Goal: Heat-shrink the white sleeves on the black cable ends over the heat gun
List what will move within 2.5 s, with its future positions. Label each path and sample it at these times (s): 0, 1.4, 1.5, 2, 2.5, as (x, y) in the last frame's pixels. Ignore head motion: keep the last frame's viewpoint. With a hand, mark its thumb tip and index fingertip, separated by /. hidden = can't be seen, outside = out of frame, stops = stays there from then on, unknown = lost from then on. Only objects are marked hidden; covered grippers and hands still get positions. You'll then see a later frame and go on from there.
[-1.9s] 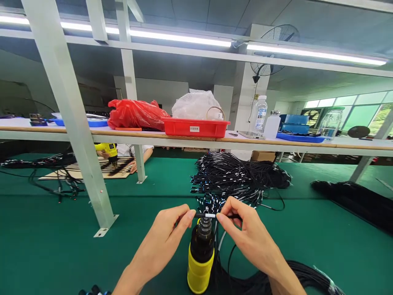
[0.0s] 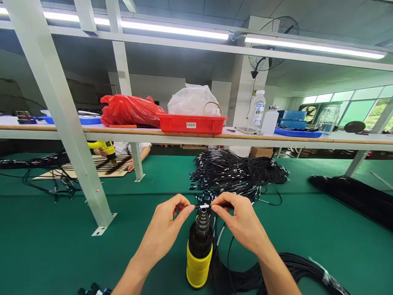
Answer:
right hand: (214, 205)/(211, 209) (212, 205)/(212, 216) (212, 206)/(212, 216) (215, 205)/(215, 221) (214, 207)/(212, 216)

